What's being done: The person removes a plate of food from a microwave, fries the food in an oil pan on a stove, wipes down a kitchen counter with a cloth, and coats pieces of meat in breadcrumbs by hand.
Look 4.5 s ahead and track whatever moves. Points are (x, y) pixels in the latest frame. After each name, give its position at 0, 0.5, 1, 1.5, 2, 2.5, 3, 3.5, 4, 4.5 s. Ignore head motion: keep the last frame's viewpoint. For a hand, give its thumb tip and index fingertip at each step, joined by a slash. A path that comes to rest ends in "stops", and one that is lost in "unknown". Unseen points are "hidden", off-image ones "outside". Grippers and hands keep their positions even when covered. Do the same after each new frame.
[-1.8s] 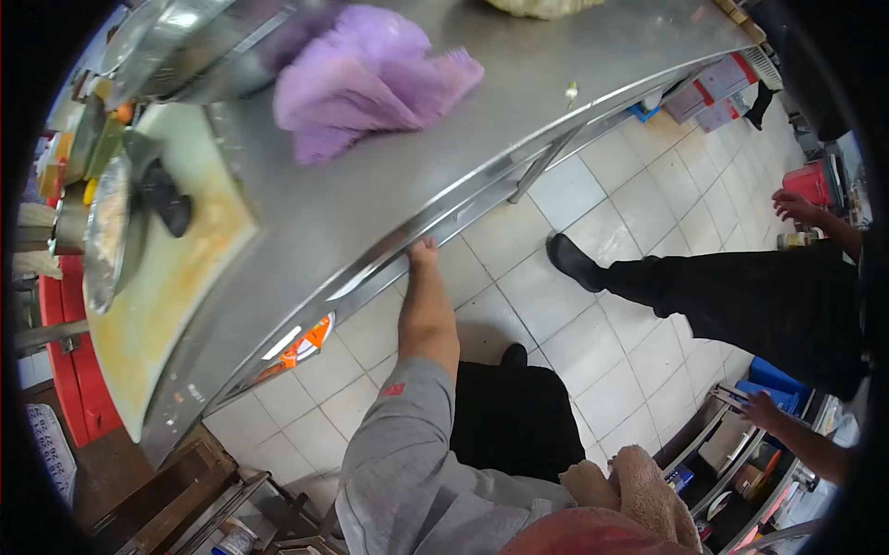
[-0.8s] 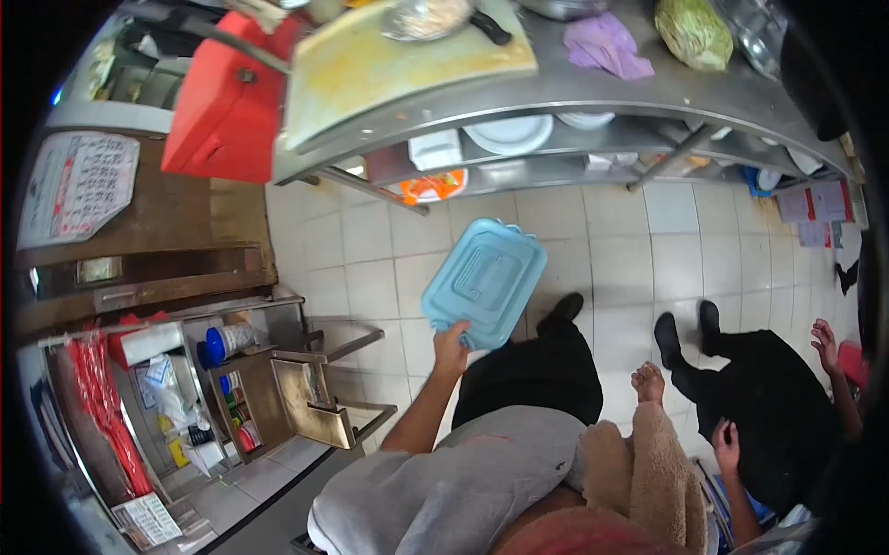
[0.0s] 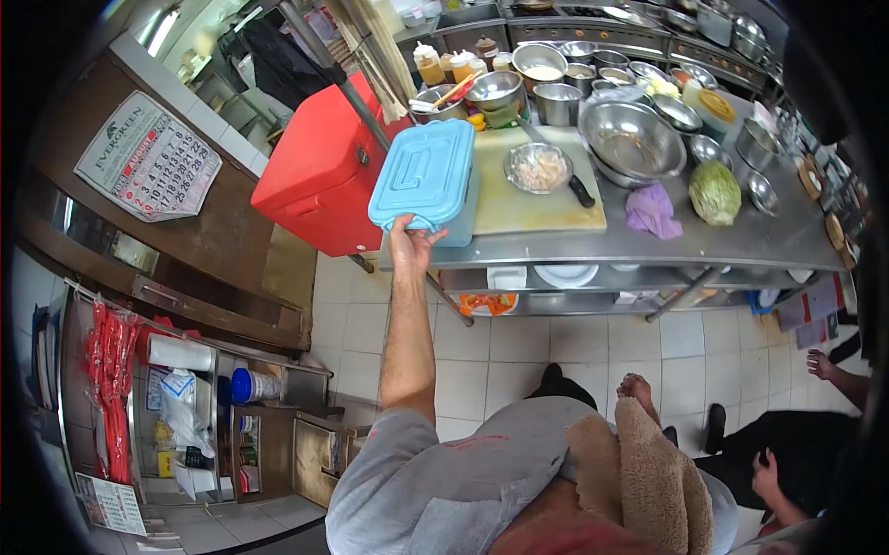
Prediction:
translucent blue plastic tub of breadcrumbs: (442, 197) (443, 161) (428, 131) (428, 131) (428, 131) (428, 131) (452, 145) (455, 157) (441, 160) (443, 163)
light blue plastic lid: (422, 173) (428, 136) (427, 123) (427, 123) (427, 123) (427, 123) (451, 134) (452, 144) (438, 151) (440, 155)
left hand: (410, 212)/(412, 207) (389, 201)/(388, 194) (380, 127)/(379, 122) (455, 108)/(448, 113) (448, 116)/(454, 117) (442, 124)/(443, 126) (438, 126)/(438, 128) (435, 131)/(432, 130) (403, 135)/(396, 134) (393, 143)/(382, 156)
right hand: (627, 377)/(627, 373) (620, 326)/(618, 322) (610, 344)/(613, 340) (584, 379)/(587, 385) (578, 357)/(580, 360) (562, 389)/(564, 395) (575, 371)/(577, 375) (595, 348)/(597, 354) (596, 360)/(599, 364) (607, 348)/(609, 354)

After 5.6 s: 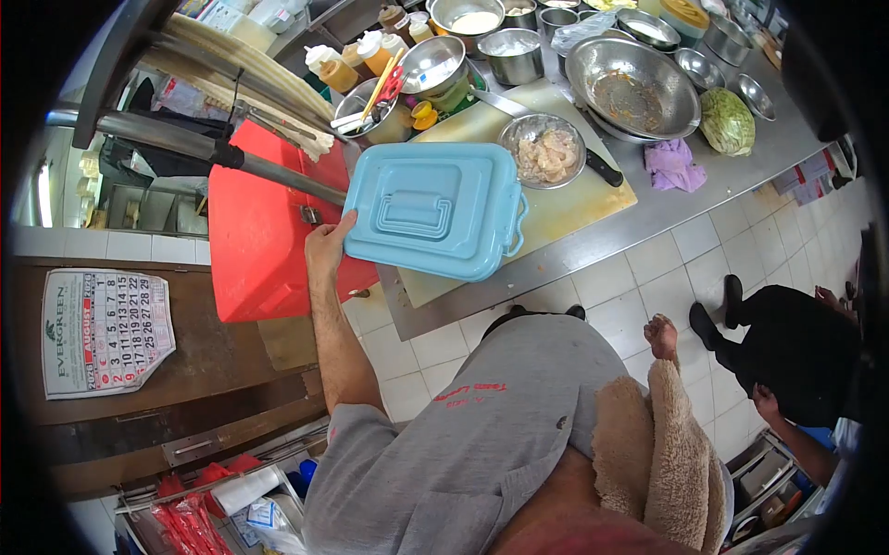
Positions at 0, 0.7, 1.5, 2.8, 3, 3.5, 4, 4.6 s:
light blue plastic lid: (429, 210) (421, 208) (264, 232) (274, 215) stops
small empty steel bowl: (754, 96) (754, 96) (754, 96) (752, 96) (759, 92) (787, 133) (749, 112) (750, 108)
left hand: (353, 216)/(345, 234) (318, 214)/(326, 201) (256, 271)/(265, 277) (748, 91)/(736, 102) (755, 96)/(748, 90) (784, 135)/(794, 127) (765, 126)/(750, 112) (692, 162)/(680, 146)
right hand: (655, 319)/(661, 324) (652, 311)/(656, 312) (664, 314)/(667, 311) (763, 364)/(763, 369) (777, 357)/(776, 360) (808, 329)/(809, 331) (801, 323)/(800, 322) (801, 303)/(799, 300)

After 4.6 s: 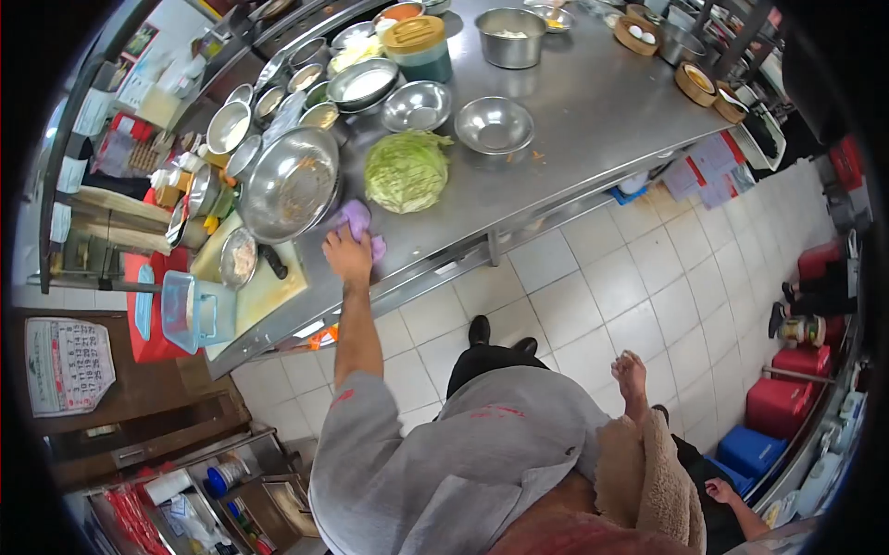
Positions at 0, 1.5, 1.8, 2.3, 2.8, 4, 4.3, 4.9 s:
small empty steel bowl: (495, 126) (521, 97) (518, 85) (528, 71) (541, 66) (537, 79) (513, 72) (508, 77)
purple cloth: (358, 228) (518, 89) (529, 87) (552, 77) (524, 106) (514, 139) stops
left hand: (368, 235)/(348, 224) (517, 92)/(511, 82) (551, 84)/(533, 73) (568, 97)/(555, 83) (551, 117)/(530, 109) (511, 80)/(505, 66) (530, 79)/(509, 52) (525, 104)/(519, 96)
right hand: (626, 356)/(625, 351) (651, 342)/(650, 345) (648, 336)/(646, 338) (645, 336)/(647, 335) (653, 347)/(652, 348) (652, 366)/(649, 367) (653, 358)/(649, 360) (643, 358)/(642, 360)

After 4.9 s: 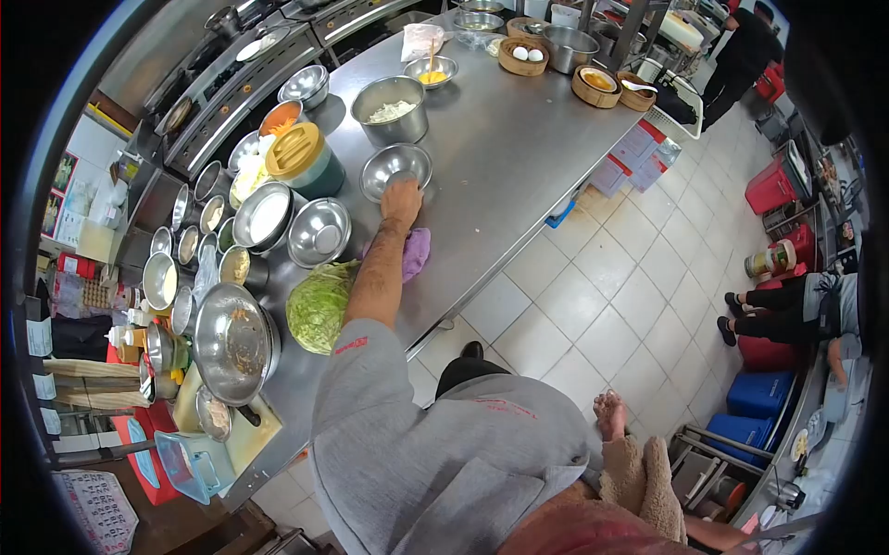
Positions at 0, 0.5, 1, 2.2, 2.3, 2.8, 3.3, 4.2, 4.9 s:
small empty steel bowl: (396, 172) (400, 166) (400, 166) (426, 141) (413, 132) (394, 162) (354, 369) (228, 513) (203, 505)
purple cloth: (415, 253) (415, 253) (435, 211) (452, 232) stops
left hand: (422, 194)/(414, 186) (443, 190)/(419, 181) (484, 195)/(469, 187) (402, 159)/(397, 158) (395, 163)/(389, 158) (377, 192)/(373, 183) (341, 417)/(325, 399) (217, 524)/(222, 515) (187, 511)/(190, 505)
right hand: (610, 393)/(610, 395) (618, 390)/(618, 388) (613, 394)/(614, 393) (618, 387)/(615, 389) (617, 390)/(614, 392) (614, 388)/(609, 386) (593, 340)/(581, 338) (225, 472)/(218, 460) (214, 412)/(210, 401)

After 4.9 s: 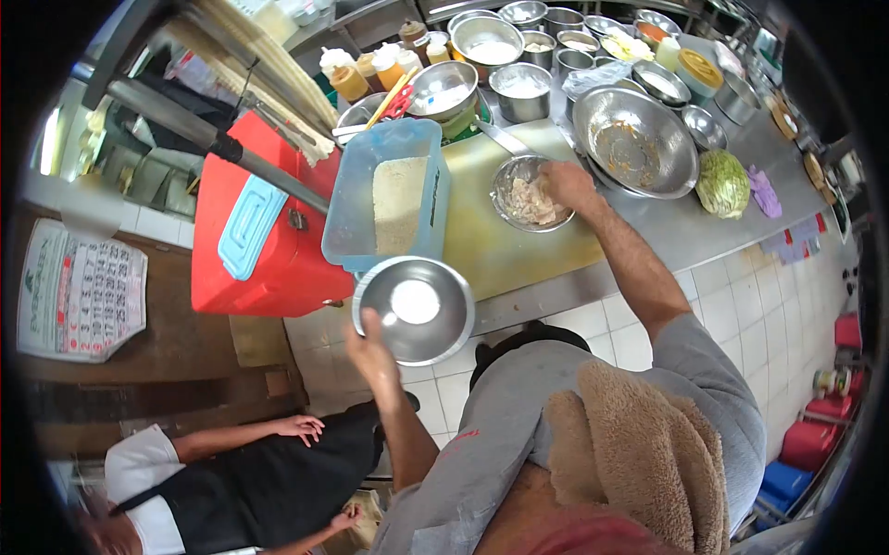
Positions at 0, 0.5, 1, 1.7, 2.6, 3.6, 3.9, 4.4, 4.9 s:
small empty steel bowl: (413, 311) (486, 254) stops
steel canister with white residue: (522, 92) (522, 92) (522, 92) (522, 92) (522, 92) (521, 87) (519, 89) (527, 70) (708, 60)
piece of raw meat: (539, 187) (562, 149) (409, 144) (414, 193) hidden hidden hidden hidden hidden
left hand: (367, 309)/(368, 303) (466, 282)/(468, 278) (305, 259)/(304, 241) (399, 184)/(394, 156) (413, 186)/(414, 191) (405, 172)/(401, 158) (410, 176)/(409, 170) (427, 192)/(425, 193) (413, 209)/(415, 208)
right hand: (551, 185)/(542, 172) (562, 147)/(563, 128) (402, 134)/(381, 123) (407, 135)/(392, 123) (516, 131)/(512, 120) (529, 93)/(531, 96) (537, 104)/(538, 106) (547, 91)/(550, 93) (733, 97)/(732, 93)

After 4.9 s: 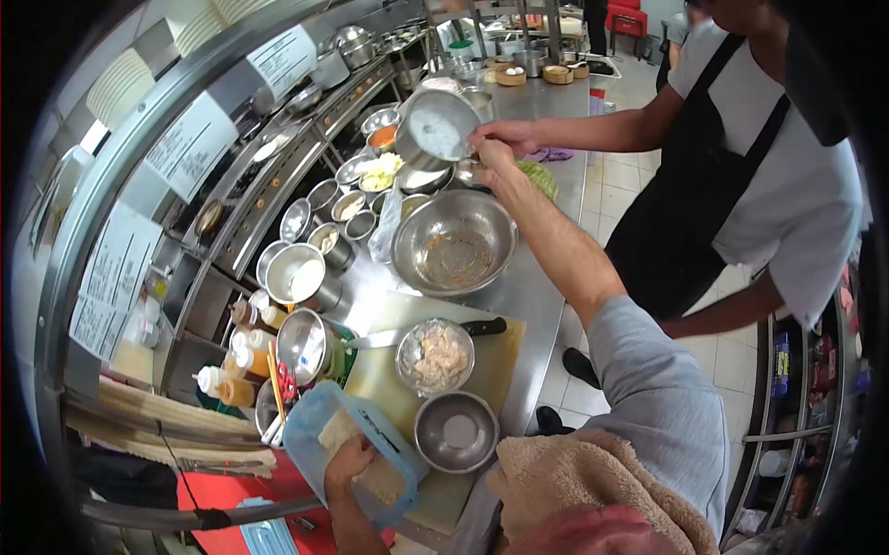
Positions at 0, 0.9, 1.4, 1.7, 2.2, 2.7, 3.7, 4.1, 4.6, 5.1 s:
piece of raw meat: hidden hidden hidden (349, 428) (355, 448) (362, 467) (365, 462) (366, 459) hidden hidden
left hand: (375, 449)/(374, 446) (367, 438)/(368, 434) (367, 434)/(355, 415) (357, 443)/(345, 424) (383, 448)/(382, 446) (368, 433)/(366, 431) (372, 476)/(347, 445) (371, 452)/(370, 443) (371, 428)/(374, 431) (399, 441)/(391, 437)
right hand: (476, 135)/(472, 133) (568, 117)/(561, 110) (560, 278)/(551, 269) (551, 301)/(542, 292) (543, 299)/(533, 293) (545, 304)/(536, 297) (525, 310)/(516, 305) (534, 306)/(525, 303) stops

